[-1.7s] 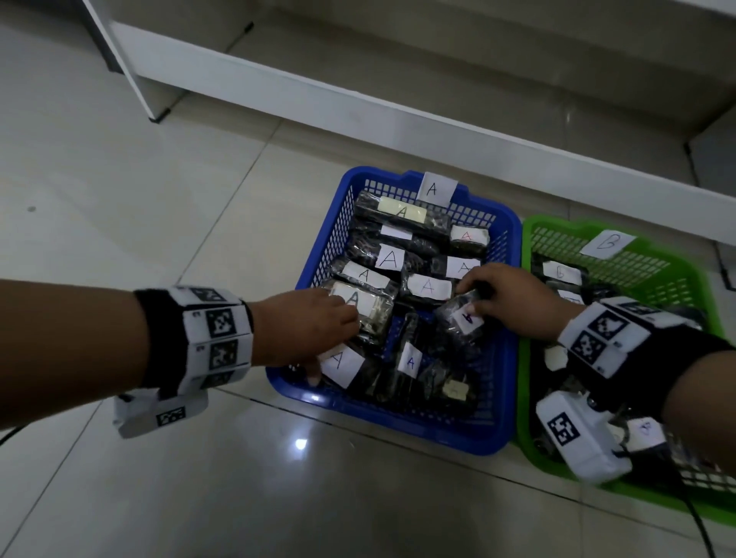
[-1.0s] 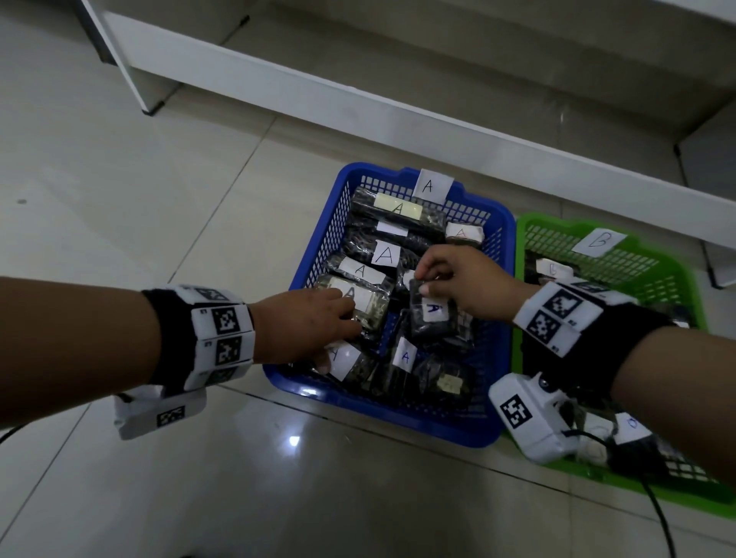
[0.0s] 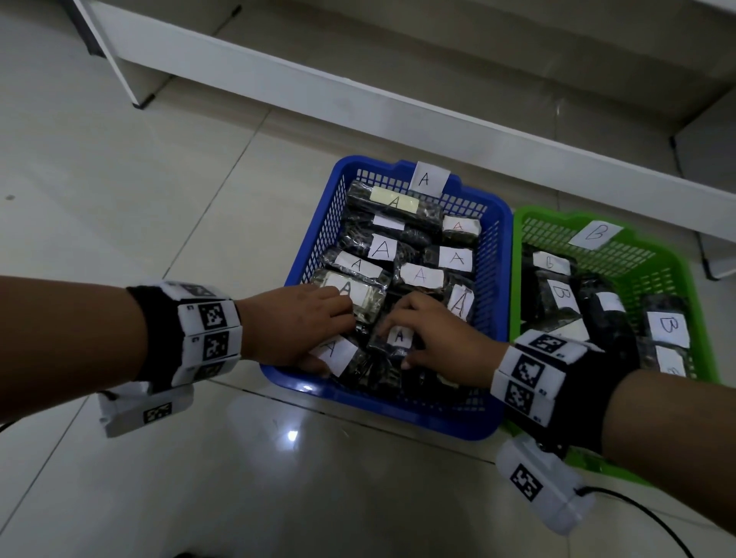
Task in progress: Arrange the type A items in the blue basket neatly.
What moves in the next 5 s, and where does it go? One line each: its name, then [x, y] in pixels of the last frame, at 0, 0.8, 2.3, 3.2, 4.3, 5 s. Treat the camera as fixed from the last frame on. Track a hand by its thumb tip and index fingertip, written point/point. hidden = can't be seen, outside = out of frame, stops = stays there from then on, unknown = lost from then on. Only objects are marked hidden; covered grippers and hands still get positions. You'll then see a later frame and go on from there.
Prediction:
small dark packet with blue A label: [398, 337] [406, 323] [418, 308] [415, 317] [409, 317] [409, 317]
left hand: [332, 376]/[345, 333] [370, 330]/[397, 309] [332, 309]/[353, 279] [387, 348]/[413, 326] [366, 253]/[389, 223] [343, 297]/[367, 246]
right hand: [405, 365]/[377, 332] [420, 349]/[435, 338] [395, 396]/[380, 382] [449, 352]/[441, 314] [447, 338]/[430, 294] [431, 326]/[435, 313]

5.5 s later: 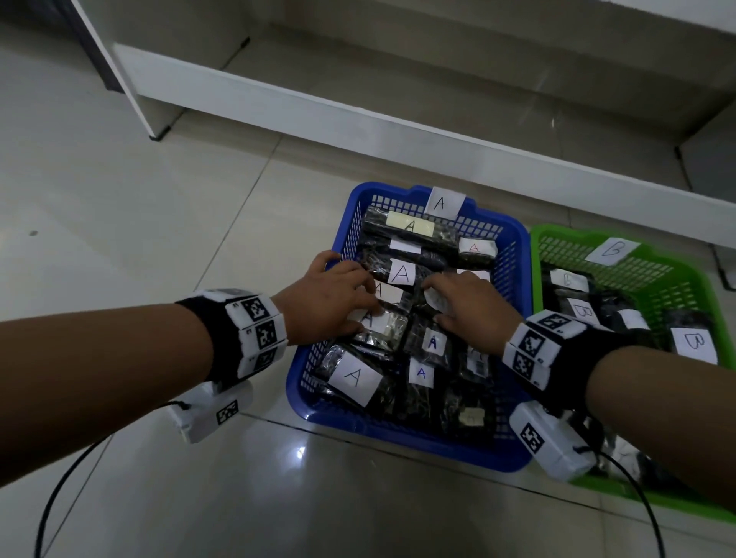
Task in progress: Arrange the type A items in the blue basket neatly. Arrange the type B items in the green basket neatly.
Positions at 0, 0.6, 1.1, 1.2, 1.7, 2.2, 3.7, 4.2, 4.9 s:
long shiny packet with bold black B label: [581, 311] [581, 311] [581, 311] [581, 311] hidden hidden [590, 317] [599, 270] [568, 224]
black roll packet with small blue B label: [630, 320] [630, 320] [630, 320] [630, 320] [630, 320] hidden [618, 321] [621, 296] [562, 298]
left hand: [364, 326]/[383, 309] [333, 388]/[356, 353] [344, 386]/[363, 353] [345, 389]/[366, 354] [348, 371]/[365, 352] [352, 376]/[394, 361] [589, 318]/[551, 299] [587, 256]/[577, 247] [529, 218]/[537, 214]
right hand: [433, 314]/[424, 287] [440, 310]/[417, 287] [441, 299]/[417, 283] [437, 296]/[419, 284] [438, 294]/[420, 282] [434, 318]/[420, 275] [624, 325]/[613, 287] [635, 298]/[625, 279] [589, 303]/[566, 278]

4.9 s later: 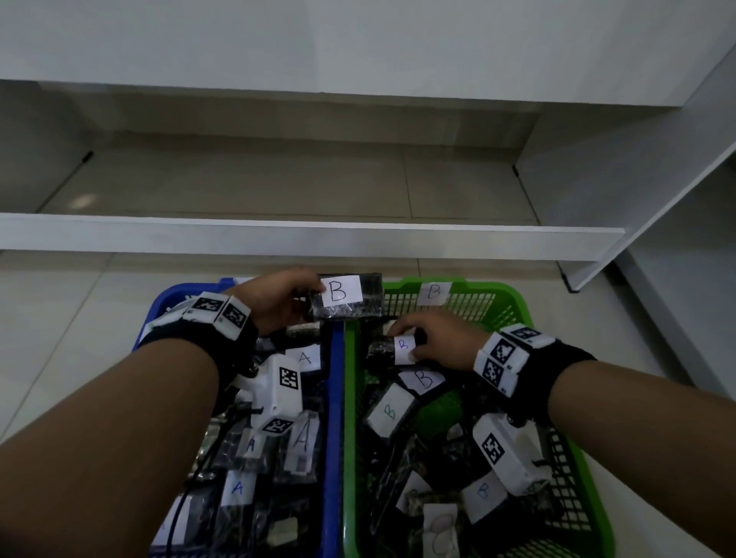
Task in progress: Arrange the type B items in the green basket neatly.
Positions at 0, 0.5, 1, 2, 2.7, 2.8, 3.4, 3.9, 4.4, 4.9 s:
long shiny packet with bold black B label: [347, 295] [378, 310] [386, 304] [408, 323] [422, 330] [419, 324] [415, 323] stops
black roll packet with small blue B label: [400, 351] [414, 373] [405, 365] stops
dark packet with faint white label: hidden hidden hidden [467, 354] [469, 355] [469, 355] [469, 355] [461, 350] [478, 367] [476, 352]
long black packet with blue B label: hidden hidden hidden hidden [517, 352] [504, 341] hidden hidden [515, 449] [515, 449]
left hand: [324, 290]/[323, 288] [360, 302]/[351, 297] [366, 293]/[359, 292] [387, 313]/[388, 298] [411, 372]/[424, 320] [412, 370]/[417, 304] [398, 304]/[395, 295] [401, 351]/[401, 313] stops
right hand: [414, 355]/[391, 333] [427, 374]/[402, 356] [415, 369]/[402, 347] [473, 373]/[491, 356] [493, 330]/[477, 295] [479, 321]/[483, 285] [421, 288]/[427, 281] [460, 367]/[464, 327] [470, 351]/[453, 350] [478, 327]/[463, 299]

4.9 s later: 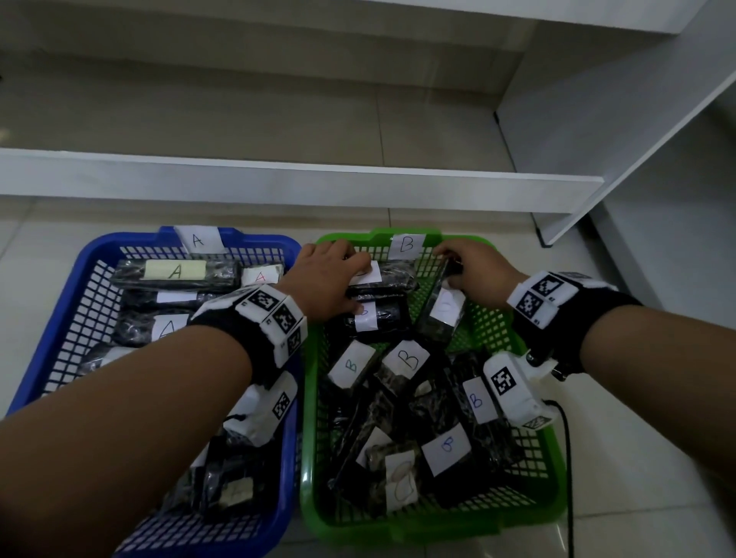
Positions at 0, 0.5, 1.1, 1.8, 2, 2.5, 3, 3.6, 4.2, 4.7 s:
black packet with large black B label: [406, 359] [406, 359] [406, 359] [406, 359] [406, 359] [406, 359] [406, 359] [406, 359] [413, 362] [414, 334]
dark packet with faint white label: [444, 306] [459, 296] [460, 298] [444, 320] [454, 329] [454, 329] [454, 329] hidden hidden hidden
long black packet with blue B label: [478, 400] [478, 400] [478, 400] [478, 400] [482, 406] [488, 417] [449, 289] [432, 298] stops
left hand: [367, 307]/[368, 267] [367, 306]/[368, 266] [366, 308]/[367, 266] [365, 307]/[366, 264] [365, 307]/[367, 264] [366, 307]/[365, 265] [366, 306]/[366, 262] [362, 299]/[365, 261] [412, 384]/[395, 337] [405, 349]/[413, 317]
right hand: [448, 281]/[434, 252] [463, 267]/[433, 252] [471, 275]/[450, 249] [454, 334]/[443, 322] [468, 397]/[452, 362] [473, 410]/[452, 380] [439, 269]/[429, 249] [440, 311]/[438, 271] [442, 346]/[441, 293] [456, 340]/[437, 288]

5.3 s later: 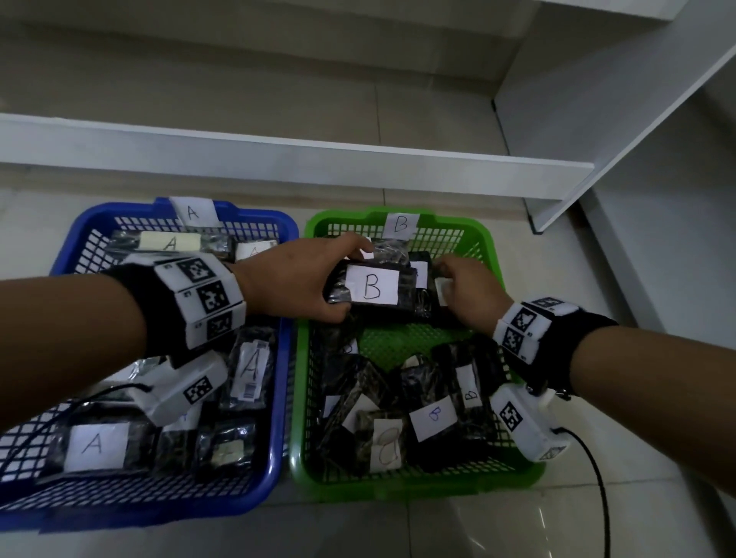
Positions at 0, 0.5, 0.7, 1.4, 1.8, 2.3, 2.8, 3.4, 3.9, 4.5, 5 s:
dark packet with green B label: hidden hidden [342, 318] [350, 266] [346, 272] [347, 293] [345, 272] [366, 287] [354, 278] [364, 301] [364, 296]
black packet with large black B label: [373, 286] [422, 295] [419, 332] [390, 341] stops
shiny dark packet with square B label: hidden hidden hidden [340, 348] [336, 343] [339, 344] [341, 344] [456, 311] [409, 326] [427, 306] [437, 332]
left hand: [353, 308]/[373, 249] [380, 312]/[379, 260] [346, 347]/[344, 296] [337, 272]/[344, 249] [332, 277]/[340, 250] [338, 310]/[345, 279] [331, 287]/[344, 255] [360, 311]/[376, 263] [354, 302]/[372, 257] [361, 322]/[371, 272] [364, 323]/[363, 277]
right hand: [443, 276]/[433, 261] [440, 297]/[436, 290] [436, 324]/[436, 319] [396, 320]/[403, 317] [335, 332]/[364, 351] [334, 349]/[353, 351] [334, 348]/[352, 327] [451, 304]/[439, 291] [398, 311]/[397, 310] [419, 297]/[402, 286] [438, 319]/[425, 306]

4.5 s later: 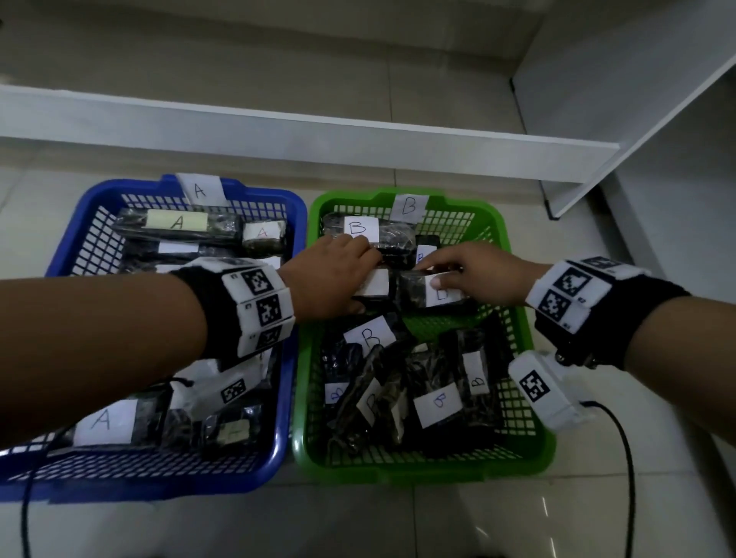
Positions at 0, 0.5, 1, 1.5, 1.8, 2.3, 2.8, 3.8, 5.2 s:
dark packet with green B label: [373, 284] [374, 280] [352, 233] [353, 241] [370, 293] [374, 322] [376, 322] hidden hidden
black packet with large black B label: [370, 336] [370, 336] [369, 343] [368, 327] [386, 330] [386, 330] [386, 330] hidden hidden
long black packet with blue B label: [425, 253] [425, 253] [425, 253] [425, 253] [435, 269] stops
long dark packet with narrow B label: [475, 373] [475, 373] [475, 373] [475, 373] [475, 373] [475, 373] [475, 373] [493, 393] [501, 254]
shiny dark packet with square B label: [438, 290] [447, 317] [447, 317] [447, 318] [448, 318] [451, 320] [450, 323] [458, 330] [458, 330]
left hand: [370, 305]/[381, 254] [373, 306]/[373, 259] [363, 261]/[358, 221] [361, 271]/[357, 230] [370, 325]/[377, 268] [372, 333]/[384, 289] [371, 330]/[373, 293] [437, 363]/[443, 341] [429, 307]/[432, 308]
right hand: [430, 280]/[413, 269] [449, 304]/[435, 291] [389, 349]/[373, 318] [397, 344]/[402, 332] [462, 263]/[448, 258] [463, 312]/[455, 297] [464, 311]/[456, 306] [485, 358]/[485, 341] [529, 233]/[543, 237]

